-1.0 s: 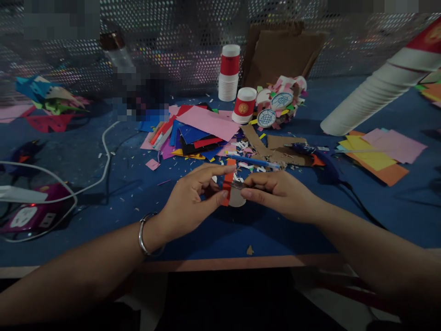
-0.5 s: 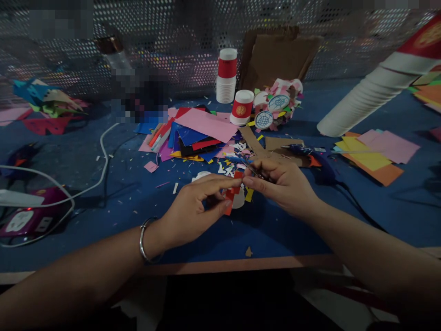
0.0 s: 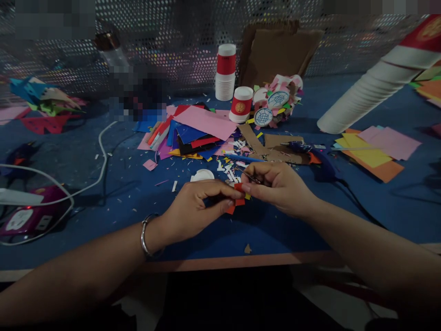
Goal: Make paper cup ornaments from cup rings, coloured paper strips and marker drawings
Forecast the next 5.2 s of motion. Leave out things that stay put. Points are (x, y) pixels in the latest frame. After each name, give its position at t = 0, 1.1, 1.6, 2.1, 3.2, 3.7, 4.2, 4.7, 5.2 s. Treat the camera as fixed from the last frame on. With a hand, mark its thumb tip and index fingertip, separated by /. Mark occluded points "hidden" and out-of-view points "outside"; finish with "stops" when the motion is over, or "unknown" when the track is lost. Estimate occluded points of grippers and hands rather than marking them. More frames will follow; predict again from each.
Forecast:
red-orange paper strip: (237, 195) (232, 190) (233, 190) (234, 189) (217, 165) (218, 166) (217, 166) (216, 168) (222, 170)
small metal scissors: (256, 180) hidden hidden (249, 180) (261, 170) (252, 175) (244, 176) (249, 175) (248, 174)
left hand: (235, 201)/(242, 199) (242, 195)/(229, 198) (243, 196)/(232, 201) (242, 193)/(233, 200) (214, 167)/(214, 166) (207, 170)/(219, 161) (209, 171)/(215, 166) (207, 174)/(212, 172) (214, 169)/(216, 167)
right hand: (236, 189)/(254, 191) (234, 186)/(249, 199) (235, 187)/(249, 201) (233, 189)/(252, 192) (237, 177)/(247, 178) (234, 181)/(245, 184) (232, 184)/(242, 186) (234, 180)/(244, 184) (233, 180)/(242, 183)

